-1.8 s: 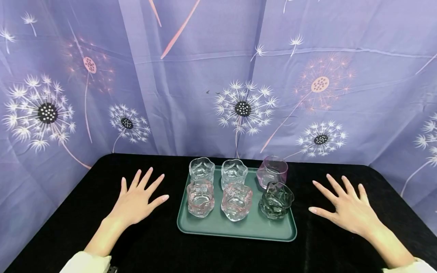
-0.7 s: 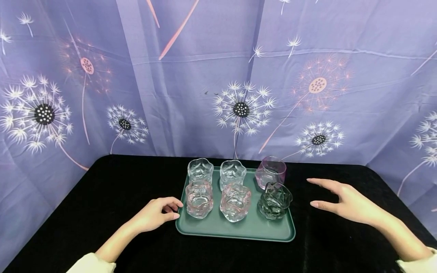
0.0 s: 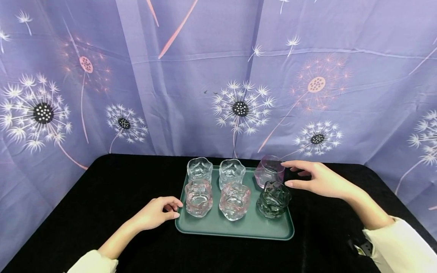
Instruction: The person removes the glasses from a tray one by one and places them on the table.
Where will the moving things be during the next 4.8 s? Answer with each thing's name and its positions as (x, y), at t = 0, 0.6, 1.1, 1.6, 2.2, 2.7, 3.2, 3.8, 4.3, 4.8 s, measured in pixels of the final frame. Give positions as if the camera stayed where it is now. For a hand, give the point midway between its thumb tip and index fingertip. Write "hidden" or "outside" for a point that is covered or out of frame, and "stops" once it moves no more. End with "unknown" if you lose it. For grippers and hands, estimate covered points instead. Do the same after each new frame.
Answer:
right hand: (286, 174) (263, 171) (247, 169) (231, 167) (215, 167) (203, 166) (197, 165) stops

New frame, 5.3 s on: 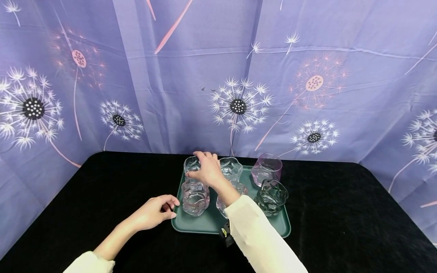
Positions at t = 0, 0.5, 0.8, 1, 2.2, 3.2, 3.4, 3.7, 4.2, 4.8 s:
clear faceted glass: (195, 168) (195, 168) (195, 167) (195, 167) (219, 152) (289, 151) (297, 151) (303, 157) (301, 164) (301, 160)
right hand: (192, 163) (192, 164) (192, 164) (193, 163) (219, 142) (291, 140) (300, 141) (306, 148) (302, 156) (302, 152)

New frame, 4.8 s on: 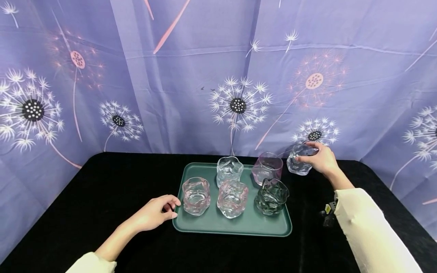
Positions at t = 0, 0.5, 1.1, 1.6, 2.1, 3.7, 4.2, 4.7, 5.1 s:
clear faceted glass: (302, 159) (309, 161) stops
right hand: (303, 151) (311, 151) (312, 152) (313, 153) (315, 147) (244, 164) (211, 186) (193, 192) (192, 190)

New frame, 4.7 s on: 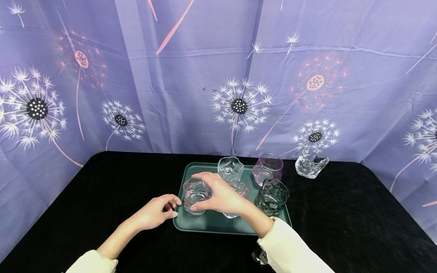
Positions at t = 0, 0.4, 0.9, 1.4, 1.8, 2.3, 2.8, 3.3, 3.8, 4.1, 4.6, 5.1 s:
pink faceted glass: (197, 196) (197, 196) (196, 196) (196, 197) (196, 198) (196, 197) (197, 190) (209, 178) (239, 167) (259, 167) (289, 166) (316, 170)
right hand: (194, 191) (193, 189) (193, 190) (194, 191) (194, 193) (194, 193) (195, 187) (208, 173) (239, 163) (260, 161) (289, 158) (320, 162)

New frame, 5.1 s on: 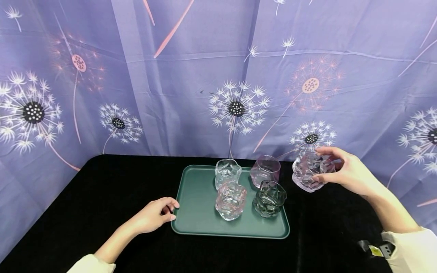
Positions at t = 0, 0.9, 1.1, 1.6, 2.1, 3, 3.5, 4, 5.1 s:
pink faceted glass: (313, 171) (340, 179) (340, 179) (337, 178) (335, 174) (333, 169) stops
right hand: (317, 163) (344, 171) (344, 171) (340, 170) (337, 166) (336, 160) (338, 162) (343, 163) (325, 160)

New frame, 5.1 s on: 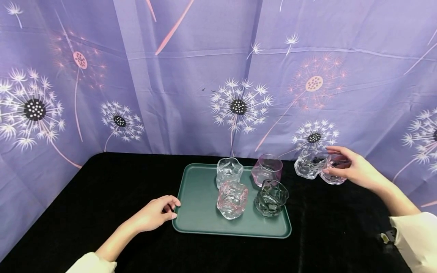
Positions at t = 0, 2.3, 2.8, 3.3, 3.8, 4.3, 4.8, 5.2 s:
right hand: (328, 159) (240, 166) (230, 167) stops

